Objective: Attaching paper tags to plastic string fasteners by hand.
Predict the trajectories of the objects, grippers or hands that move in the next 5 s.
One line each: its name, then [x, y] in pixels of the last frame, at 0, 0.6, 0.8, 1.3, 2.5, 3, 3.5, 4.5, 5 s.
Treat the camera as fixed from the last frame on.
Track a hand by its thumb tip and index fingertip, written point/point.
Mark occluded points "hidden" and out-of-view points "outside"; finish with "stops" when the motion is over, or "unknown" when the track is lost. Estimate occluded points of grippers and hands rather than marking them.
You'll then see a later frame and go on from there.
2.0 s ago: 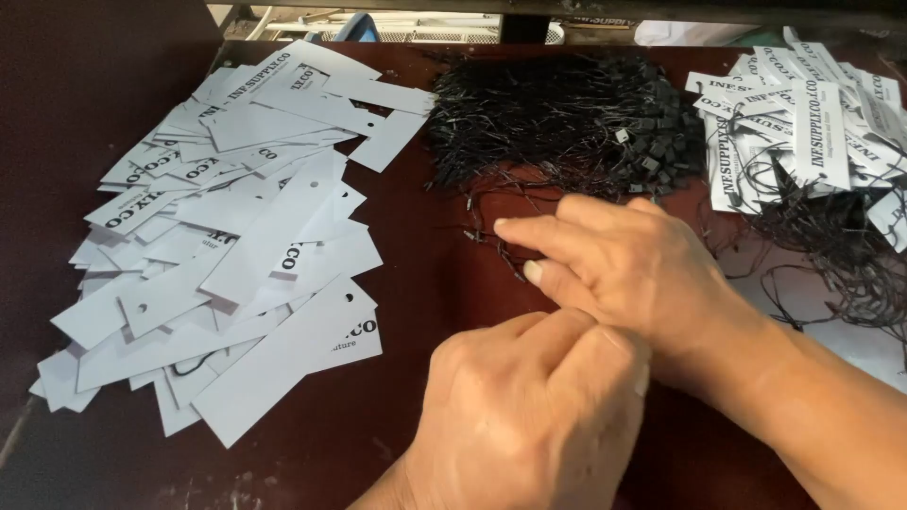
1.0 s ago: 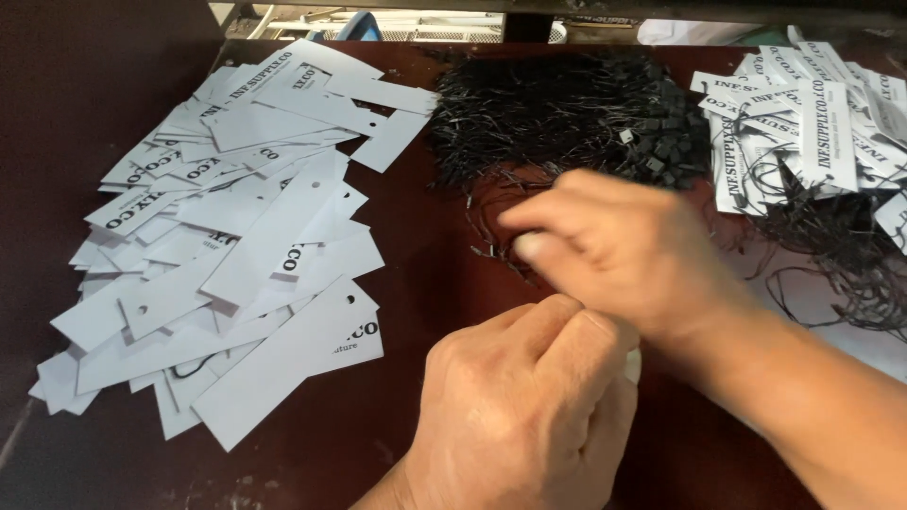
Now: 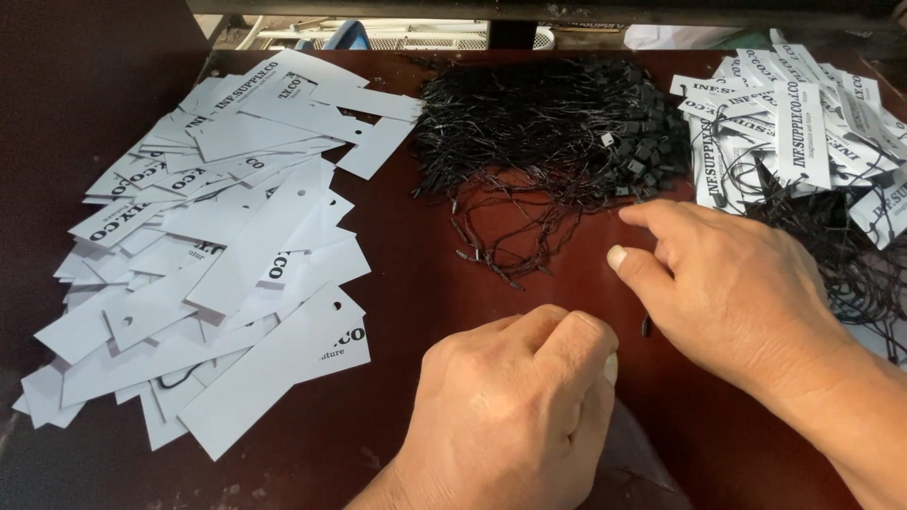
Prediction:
left hand: [590, 345]/[582, 372] [596, 346]/[586, 370] [593, 344]/[583, 373] [591, 344]/[592, 366] [582, 338]/[585, 352] [580, 334]/[583, 356] [566, 321]/[569, 337] [563, 245]/[574, 217] [569, 238]/[586, 242]
right hand: [622, 250]/[627, 220] [637, 247]/[639, 240] [651, 241]/[655, 261] [649, 243]/[673, 268] [643, 282]/[635, 269] [637, 277]/[645, 288] [648, 297]/[641, 295] [636, 260]/[636, 245] [595, 243]/[609, 226]

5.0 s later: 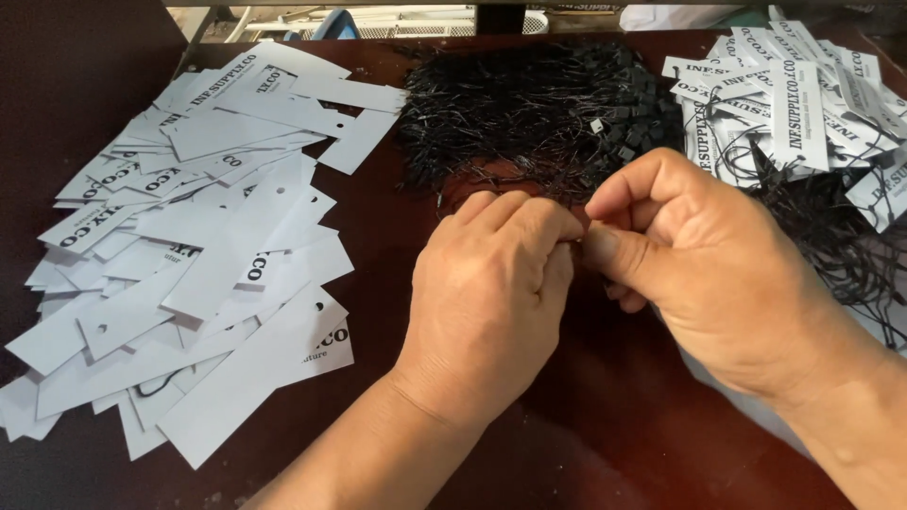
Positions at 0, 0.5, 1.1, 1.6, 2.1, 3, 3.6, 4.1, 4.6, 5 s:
white paper tag: [237, 237] [237, 237] [237, 237] [237, 237] [237, 237] [230, 165] [559, 240] [587, 235] [594, 241] [607, 318]
black string fastener: [582, 237] [584, 244] [789, 213] [692, 238] [572, 268] [595, 298] [580, 248] [590, 245] [591, 230] [612, 231]
left hand: [552, 234]/[570, 237] [556, 236]/[554, 255] [508, 212]/[516, 219] [566, 247]/[567, 195] [570, 235]/[556, 147] [194, 146]/[185, 181] [540, 233]/[546, 237] [561, 258]/[591, 231] [567, 261]/[591, 227] [588, 222]/[587, 244]
right hand: [582, 237]/[596, 218] [580, 259]/[577, 243] [818, 166]/[825, 151] [612, 268]/[600, 217] [569, 265]/[567, 275] [582, 222]/[585, 242] [582, 230]/[582, 242] [595, 220]/[591, 240] [582, 227]/[580, 243] [588, 236]/[586, 247]

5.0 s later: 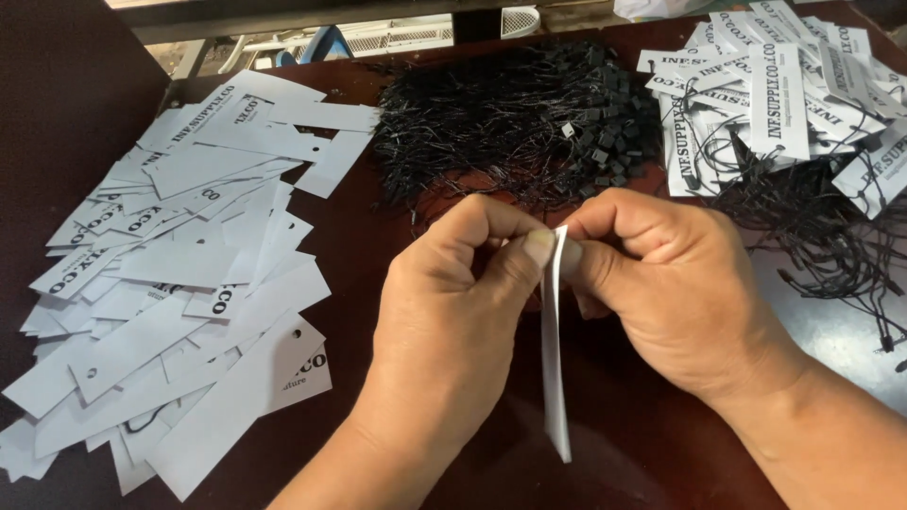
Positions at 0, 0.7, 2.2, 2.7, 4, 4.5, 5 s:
white paper tag: [554, 340] [595, 338] hidden hidden hidden hidden hidden
black string fastener: hidden hidden hidden hidden [578, 224] [586, 229] [600, 226]
left hand: [544, 237]/[543, 259] [544, 239]/[530, 252] [510, 271]/[497, 289] [417, 254]/[409, 275] [448, 271]/[435, 291] [459, 276]/[445, 298] [557, 232]/[588, 167]
right hand: [549, 249]/[551, 259] [552, 241]/[541, 243] outside [660, 221]/[640, 216] [616, 242]/[597, 233] [611, 242]/[612, 237] [607, 220]/[617, 215]

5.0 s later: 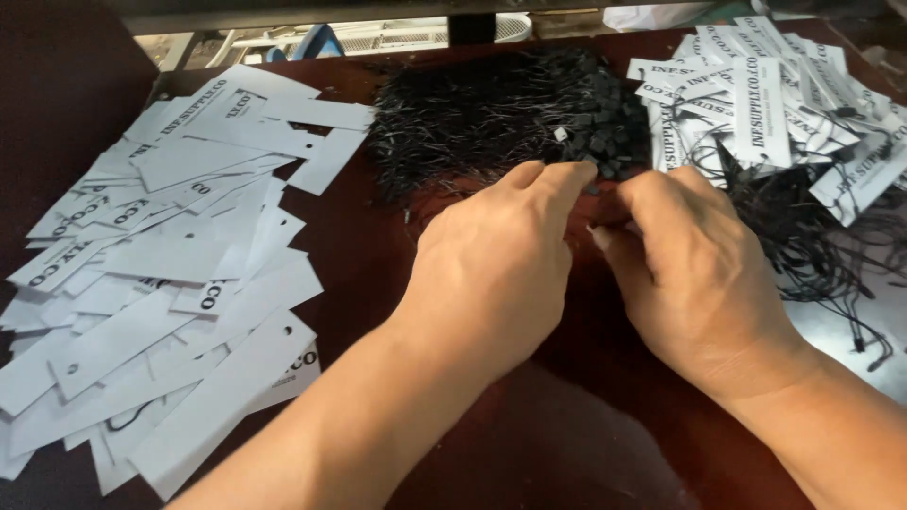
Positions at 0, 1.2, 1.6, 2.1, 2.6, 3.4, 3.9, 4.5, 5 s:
white paper tag: [163, 255] [163, 255] [163, 255] [163, 255] [189, 244] [385, 287] [591, 335] [536, 255] [534, 382]
black string fastener: [592, 227] hidden [539, 297] [548, 267] [550, 284] [549, 285] [593, 268] [601, 247] [561, 299]
left hand: [551, 231]/[582, 169] [442, 228]/[458, 203] [528, 279]/[541, 189] [451, 243]/[450, 192] [219, 263]/[171, 236] [350, 241]/[332, 222] [577, 265]/[568, 229] [488, 233]/[457, 245] [554, 335]/[569, 343]
right hand: [599, 221]/[608, 216] [636, 215]/[623, 193] [544, 298]/[542, 285] [575, 265]/[575, 267] [594, 251]/[592, 258] [590, 265]/[591, 260] [589, 275]/[598, 283] [612, 245]/[612, 258] [569, 312]/[574, 320]

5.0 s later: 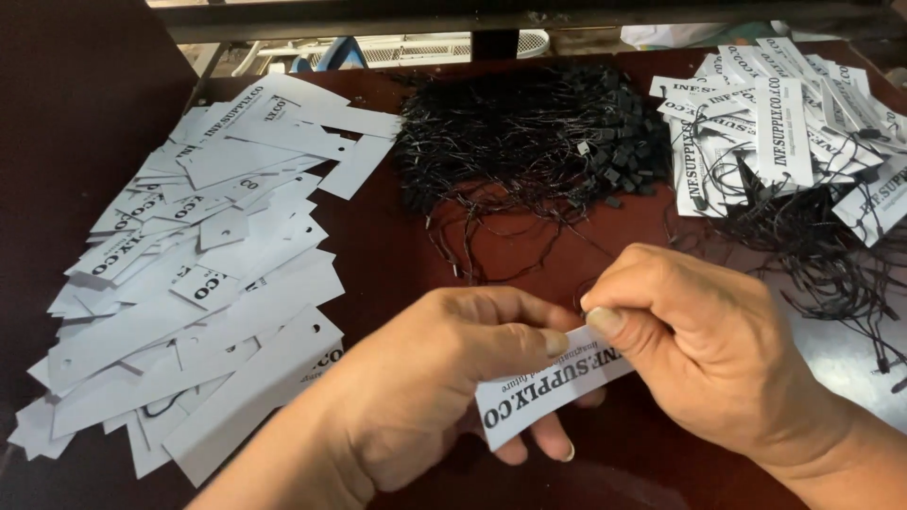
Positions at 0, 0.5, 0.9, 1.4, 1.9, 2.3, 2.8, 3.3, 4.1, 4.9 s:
white paper tag: [556, 380] [564, 311] [593, 323] [591, 327] [587, 338] [602, 354] [609, 358] [585, 358] [805, 133] hidden
black string fastener: [582, 300] [606, 277] [622, 278] [610, 263] [606, 258] [604, 256] hidden hidden [587, 235] hidden
left hand: [575, 335]/[588, 345] [566, 318]/[600, 250] [589, 341]/[622, 255] [587, 307]/[622, 249] [593, 315]/[624, 264] [591, 263]/[608, 285] [612, 238]/[598, 280] [610, 243]/[602, 277] [474, 256]/[487, 289] [546, 321]/[527, 342]
right hand: [590, 313]/[595, 321] [617, 252]/[622, 258] [626, 243]/[631, 249] [616, 254]/[617, 258] [615, 251]/[613, 257] [605, 261]/[609, 269] [610, 274]/[623, 270] [600, 283]/[621, 283] [718, 189]/[714, 185] unknown

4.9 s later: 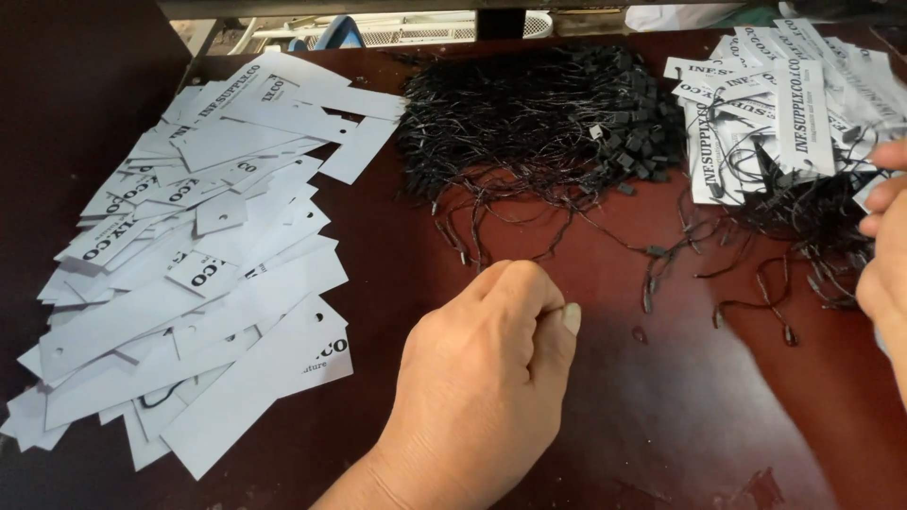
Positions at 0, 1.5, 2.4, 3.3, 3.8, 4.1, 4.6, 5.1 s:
black string fastener: hidden hidden hidden [663, 145] [648, 180] [657, 180] [671, 170] [764, 189]
pile of white tags with black strings: [796, 130] [787, 131] [807, 136] [848, 120] stops
left hand: [561, 312]/[541, 333] [563, 322]/[539, 346] [566, 320]/[536, 342] [564, 321]/[537, 342] [609, 219]/[638, 184] [587, 196]/[602, 174] [679, 211]/[706, 175] [511, 156]/[527, 169]

